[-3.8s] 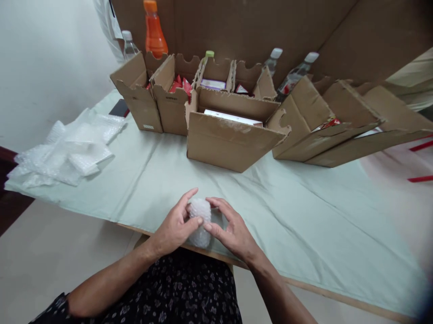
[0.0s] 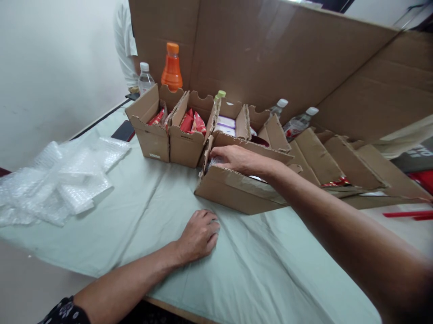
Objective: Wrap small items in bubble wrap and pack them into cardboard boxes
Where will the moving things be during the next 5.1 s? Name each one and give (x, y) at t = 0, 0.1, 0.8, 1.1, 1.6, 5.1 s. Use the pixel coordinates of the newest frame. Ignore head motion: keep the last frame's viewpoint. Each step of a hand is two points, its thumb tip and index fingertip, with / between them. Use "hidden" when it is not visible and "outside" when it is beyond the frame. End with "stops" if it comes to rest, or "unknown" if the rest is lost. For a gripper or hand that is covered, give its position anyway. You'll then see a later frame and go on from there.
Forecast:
folded bubble wrap: (217, 162) (217, 162) (218, 160) (218, 160) (188, 180) hidden
cardboard box with white carton: (242, 184) (242, 184) (242, 184) (244, 183) (231, 201) (313, 210)
left hand: (214, 234)/(217, 233) (214, 234)/(217, 233) (205, 209)/(194, 179) (218, 190)/(203, 165) (200, 214)/(184, 188) (271, 229)/(262, 204)
right hand: (212, 167)/(206, 163) (213, 166)/(207, 162) (303, 228)/(318, 211) (263, 208)/(272, 186) (265, 231)/(260, 207) (336, 223)/(302, 208)

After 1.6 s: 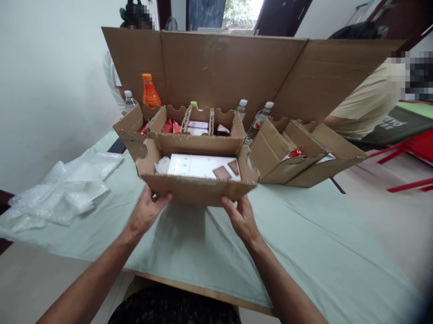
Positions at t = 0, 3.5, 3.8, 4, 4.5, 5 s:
cardboard box with white carton: (197, 176) (268, 178) (266, 165) (261, 156) (258, 145) (258, 145)
left hand: (174, 189)/(165, 176) (247, 205)/(239, 186) (247, 187)/(241, 175) (241, 177)/(235, 172) (237, 175)/(235, 174) (216, 220)/(223, 212)
right hand: (223, 193)/(224, 180) (293, 188)/(270, 183) (279, 192)/(269, 187) (264, 193)/(265, 187) (255, 198)/(253, 193) (258, 198)/(255, 195)

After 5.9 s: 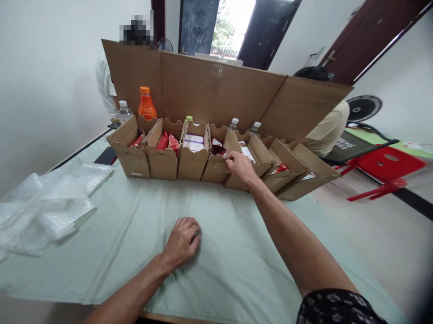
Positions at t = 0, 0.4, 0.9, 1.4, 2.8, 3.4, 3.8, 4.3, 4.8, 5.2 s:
cardboard box with dark red packets: (219, 157) (231, 190) (264, 231) (250, 220) (227, 186) stops
bubble wrap sheet: hidden hidden hidden hidden hidden hidden (44, 199) (105, 209) (248, 309) (203, 256)
left hand: (197, 234)/(203, 233) (188, 224)/(193, 219) (200, 240)/(201, 215) (208, 236)/(201, 209) (185, 260)/(185, 231) (73, 226)/(75, 211) (79, 202)/(71, 184) (96, 221)/(84, 183) (248, 271)/(249, 241) (167, 217)/(166, 212)
right hand: (229, 161)/(224, 161) (251, 211)/(246, 214) (309, 292)/(304, 259) (265, 252)/(260, 241) (242, 210)/(241, 202) (240, 209)/(240, 208) (240, 211)/(241, 208) (248, 212)/(245, 210) (217, 307)/(197, 268) (225, 283)/(212, 276)

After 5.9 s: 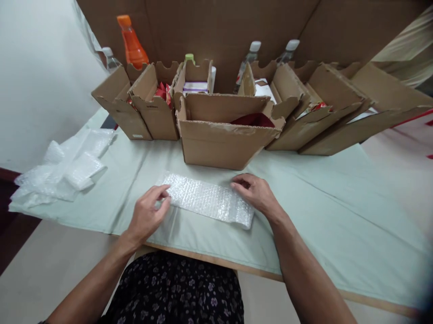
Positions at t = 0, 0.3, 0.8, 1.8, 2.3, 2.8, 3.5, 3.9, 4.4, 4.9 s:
bubble wrap sheet: (208, 200) (207, 197) (210, 197) (208, 197) (214, 197) (209, 215) (209, 202) stops
left hand: (169, 196)/(173, 187) (197, 196)/(203, 189) (197, 196)/(202, 189) (201, 189)/(209, 171) (171, 189)/(172, 195) (160, 192)/(157, 184) (161, 178)/(165, 169) (187, 193)/(191, 180) (191, 201)/(192, 183) (206, 198)/(204, 180)
right hand: (233, 184)/(232, 184) (245, 197)/(240, 190) (234, 189)/(231, 184) (235, 192)/(232, 194) (254, 200)/(251, 206) (266, 195)/(263, 189) (258, 184)/(254, 178) (222, 201)/(220, 182) (271, 200)/(271, 189) (210, 194)/(208, 180)

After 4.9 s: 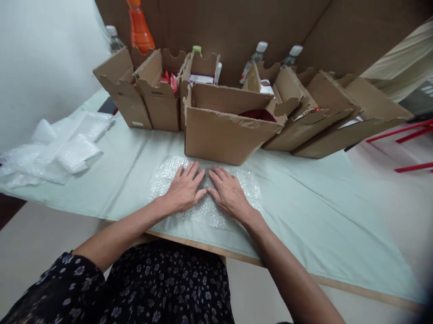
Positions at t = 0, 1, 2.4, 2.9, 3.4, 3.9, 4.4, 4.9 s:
bubble wrap sheet: (205, 192) (198, 199) (208, 200) (206, 199) (193, 204) (176, 209) (161, 183) (164, 183)
left hand: (204, 190)/(203, 172) (163, 202)/(161, 183) (157, 185)/(154, 186) (157, 188)/(150, 190) (157, 156)/(160, 149) (177, 234)/(184, 219) (165, 209)/(166, 188) (167, 209)/(169, 210)
right hand: (208, 186)/(207, 172) (237, 225)/(234, 210) (260, 207)/(267, 195) (250, 206)/(255, 208) (226, 239)/(231, 213) (202, 246)/(198, 243) (183, 197)/(187, 185) (189, 214)/(180, 206)

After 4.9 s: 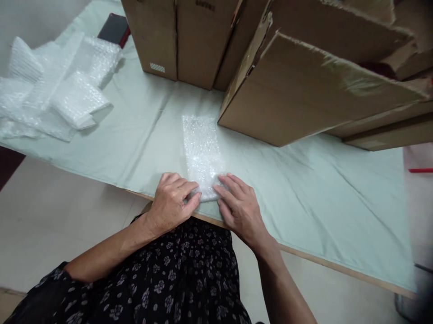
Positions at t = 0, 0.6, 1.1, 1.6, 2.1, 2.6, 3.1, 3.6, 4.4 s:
cardboard box with dark red packets: (308, 81) (308, 81) (308, 81) (308, 81) (308, 81) (308, 81) (308, 81) (315, 87) (312, 91)
bubble wrap sheet: (203, 162) (202, 166) (201, 172) (206, 162) (206, 187) (228, 194) (298, 185) (313, 143) (330, 95)
left hand: (199, 191)/(199, 191) (192, 186)/(194, 180) (191, 187)/(195, 183) (185, 180)/(179, 159) (205, 185)/(205, 176) (222, 205)/(232, 190) (285, 76)/(328, 21) (259, 96)/(275, 95) (254, 100)/(270, 101)
right hand: (222, 198)/(212, 188) (223, 186)/(222, 174) (211, 191)/(205, 180) (214, 178)/(212, 168) (230, 192)/(229, 182) (238, 189)/(239, 185) (325, 182)/(324, 180) unknown

